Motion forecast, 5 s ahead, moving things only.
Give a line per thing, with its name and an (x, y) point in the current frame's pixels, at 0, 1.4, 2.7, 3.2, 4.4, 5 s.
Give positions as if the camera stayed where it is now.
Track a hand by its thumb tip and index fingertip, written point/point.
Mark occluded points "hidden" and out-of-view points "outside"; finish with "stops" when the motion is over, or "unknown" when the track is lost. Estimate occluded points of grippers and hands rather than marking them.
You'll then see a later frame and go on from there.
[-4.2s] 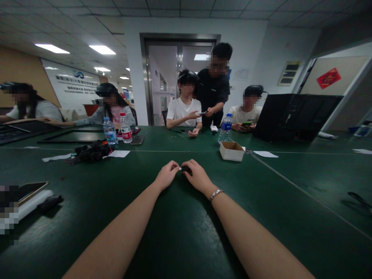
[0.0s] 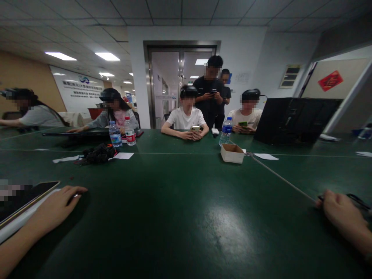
slim black USB drive: (321, 199) hidden (313, 204) stops
left hand: (79, 196)/(85, 194) (175, 174)/(180, 173) (179, 163)/(181, 162) (180, 164)/(181, 161) (182, 166)/(179, 165) (184, 166)/(183, 167)
right hand: (324, 190)/(318, 203) (300, 189)/(308, 185) (185, 171)/(185, 166) stops

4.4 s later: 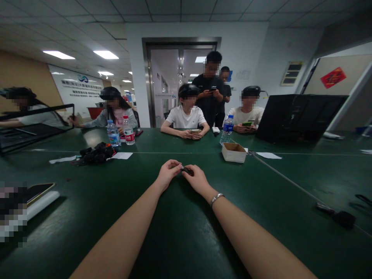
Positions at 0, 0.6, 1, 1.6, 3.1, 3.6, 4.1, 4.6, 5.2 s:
left hand: (182, 166)/(179, 165) (184, 167)/(183, 167) (183, 165)/(180, 171) (184, 166)/(180, 170) (183, 165)/(179, 172) (182, 166)/(178, 171) (183, 166)/(182, 173) (184, 169)/(181, 171) (183, 167)/(181, 169)

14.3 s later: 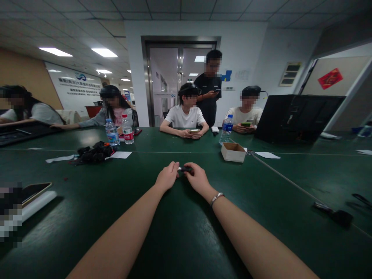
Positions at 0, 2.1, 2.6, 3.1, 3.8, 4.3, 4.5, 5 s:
slim black USB drive: (323, 207) hidden hidden hidden hidden (184, 175) (184, 175) (181, 171)
small gray USB adapter: (178, 169) hidden hidden hidden hidden (89, 178) stops
black charger block: (343, 219) hidden hidden hidden (194, 171) stops
right hand: (187, 173)/(183, 167) (291, 193)/(289, 194) (198, 179)/(194, 177) (182, 178)/(179, 177) (188, 178)/(189, 170) (191, 176)/(190, 166) (189, 176)/(191, 171) (193, 175)/(191, 168)

